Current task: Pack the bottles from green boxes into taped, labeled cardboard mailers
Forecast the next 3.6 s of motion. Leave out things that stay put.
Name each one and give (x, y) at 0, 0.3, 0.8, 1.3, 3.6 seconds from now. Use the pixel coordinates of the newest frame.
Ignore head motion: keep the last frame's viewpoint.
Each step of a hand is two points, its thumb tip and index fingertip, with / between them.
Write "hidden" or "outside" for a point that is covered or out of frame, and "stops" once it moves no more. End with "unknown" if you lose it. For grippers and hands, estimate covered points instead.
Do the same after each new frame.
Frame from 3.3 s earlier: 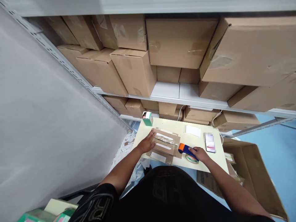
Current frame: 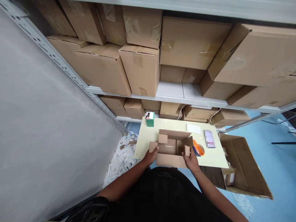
brown cardboard mailer box with white labels: (173, 149) (174, 148) (175, 150) (174, 154) outside
left hand: (159, 147)/(157, 145) (159, 149)/(158, 145) (161, 155)/(161, 150) (151, 170)/(152, 167) outside
right hand: (183, 153)/(188, 146) (187, 151)/(186, 151) (189, 152)/(188, 151) (188, 151)/(185, 151) outside

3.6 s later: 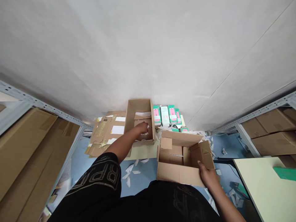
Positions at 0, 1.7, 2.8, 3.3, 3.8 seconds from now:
brown cardboard mailer box with white labels: (182, 159) (291, 212) (283, 193) (292, 200) (292, 199)
green box with pink bottle picture: (285, 174) (285, 174) (290, 164) outside hidden
bunch of white paper scraps: (147, 128) (281, 203) (279, 188) (285, 194) hidden
left hand: (147, 131)/(147, 128) outside outside outside unknown
right hand: (199, 161)/(198, 161) outside outside outside outside

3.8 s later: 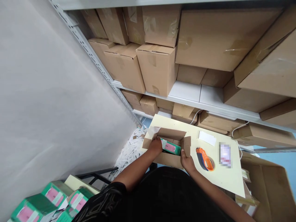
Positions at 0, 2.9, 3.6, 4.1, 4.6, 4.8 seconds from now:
brown cardboard mailer box with white labels: (168, 149) outside outside outside outside outside
right hand: (182, 149)/(184, 146) outside outside outside outside outside

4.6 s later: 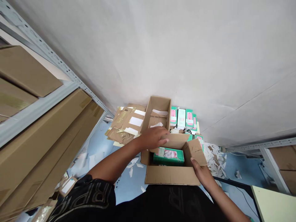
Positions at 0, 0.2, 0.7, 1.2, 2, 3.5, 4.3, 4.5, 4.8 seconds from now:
brown cardboard mailer box with white labels: (173, 160) (176, 162) (226, 172) outside outside outside outside outside outside
green box with pink bottle picture: (169, 156) (171, 157) (216, 162) outside outside hidden hidden hidden hidden
bunch of white paper scraps: (160, 151) (164, 151) (211, 150) outside hidden hidden hidden hidden hidden
sheet of white tissue paper: (161, 130) (160, 129) (208, 118) (288, 162) outside hidden hidden hidden hidden
left hand: (167, 140)/(169, 136) (161, 133)/(163, 128) (199, 148)/(200, 138) outside/(286, 192) outside outside outside outside outside
right hand: (192, 158)/(191, 152) (199, 161)/(197, 153) (252, 193)/(251, 183) outside outside outside outside outside outside

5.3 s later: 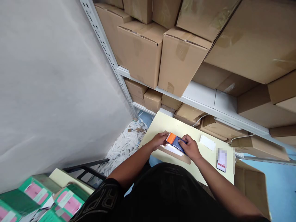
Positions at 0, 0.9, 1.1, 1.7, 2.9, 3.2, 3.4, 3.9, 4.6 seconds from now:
orange and blue tape dispenser: (177, 142) (175, 142) (172, 143) (178, 145) (179, 145) (196, 151) (210, 159) (205, 160) (200, 157)
left hand: (170, 137)/(170, 140) (164, 136)/(165, 139) (164, 135)/(165, 138) (154, 134)/(154, 136) (167, 149)/(170, 136) (167, 148)/(170, 136) (168, 147)/(171, 135) (168, 147)/(171, 135) (156, 149)/(158, 135)
right hand: (180, 141)/(183, 143) (177, 140)/(180, 142) (173, 148)/(178, 142) (180, 151)/(184, 145) (179, 153)/(182, 143) (195, 159)/(198, 151) (209, 166)/(212, 160) (198, 160)/(201, 156) (197, 162)/(198, 155)

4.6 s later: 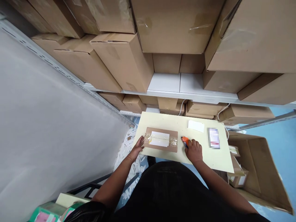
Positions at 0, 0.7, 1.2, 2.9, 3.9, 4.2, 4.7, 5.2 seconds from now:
brown cardboard mailer box with white labels: (160, 139) (161, 136) (161, 133) (161, 130) (156, 133) (156, 134) (160, 130) (158, 132)
orange and blue tape dispenser: (187, 143) (190, 146) (188, 144) (184, 162) (176, 142) (173, 136) (176, 156) (179, 141)
left hand: (143, 148)/(143, 135) (149, 130)/(149, 132) (147, 135)/(148, 132) (179, 137)/(182, 136) (146, 140)/(148, 128) (152, 152)/(155, 135) (162, 147)/(160, 130) (163, 150)/(164, 134)
right hand: (187, 148)/(187, 141) (173, 131)/(174, 136) (187, 150)/(192, 148) (188, 156)/(183, 162) unknown

